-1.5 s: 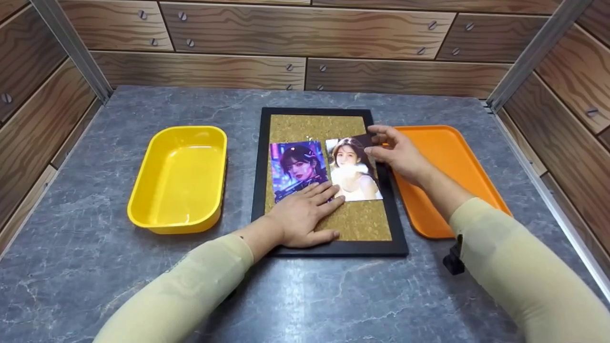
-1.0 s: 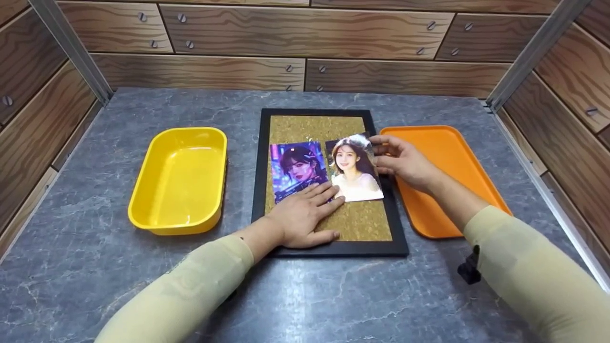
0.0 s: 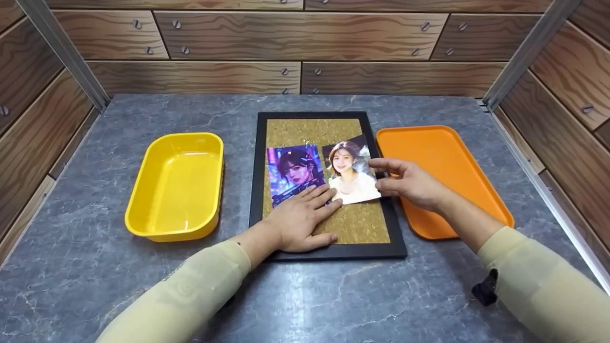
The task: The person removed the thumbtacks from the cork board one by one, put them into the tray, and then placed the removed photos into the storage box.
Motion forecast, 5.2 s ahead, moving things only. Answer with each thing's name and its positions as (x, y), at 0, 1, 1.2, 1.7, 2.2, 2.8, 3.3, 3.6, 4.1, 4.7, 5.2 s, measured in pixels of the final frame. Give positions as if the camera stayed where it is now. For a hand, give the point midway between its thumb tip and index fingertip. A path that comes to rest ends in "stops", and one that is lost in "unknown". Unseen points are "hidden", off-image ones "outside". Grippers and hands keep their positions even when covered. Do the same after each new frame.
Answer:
photo of woman in white top: (351, 171) (352, 173) (352, 172) (354, 172) (364, 166) (353, 157) (332, 151) (321, 149) (304, 147) (291, 147) (281, 148)
right hand: (378, 179) (380, 188) (380, 188) (383, 189) (392, 181) (382, 175) (363, 171) (352, 170) (336, 168) (324, 167) (314, 169)

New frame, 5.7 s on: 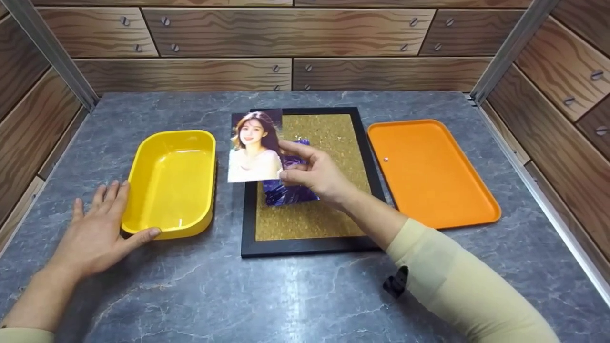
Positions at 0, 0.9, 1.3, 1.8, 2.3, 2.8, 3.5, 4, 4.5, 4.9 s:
photo of woman in white top: (255, 146) (226, 151) (212, 155) (196, 162) (186, 166) (177, 174) (171, 173) (166, 175) (167, 181) (172, 184)
right hand: (291, 165) (261, 169) (248, 172) (231, 177) (221, 182) (210, 188) (202, 186) (196, 187) (195, 191) (193, 194)

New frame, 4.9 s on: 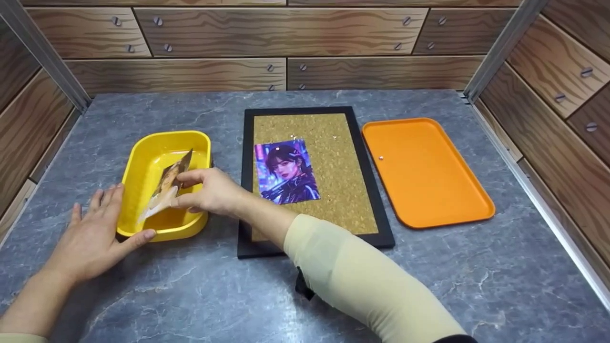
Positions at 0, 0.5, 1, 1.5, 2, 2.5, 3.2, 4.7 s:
right hand: (188, 195) (188, 195) (196, 191) (213, 180) (240, 160) (272, 144) (309, 133) (319, 131)

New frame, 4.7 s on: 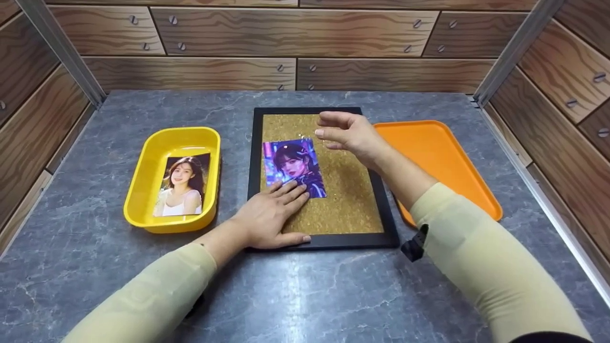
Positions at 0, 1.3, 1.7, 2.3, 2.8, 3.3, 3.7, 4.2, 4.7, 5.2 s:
right hand: (327, 130) (304, 130) (301, 130) (294, 138) (293, 144) (292, 147) (292, 150) stops

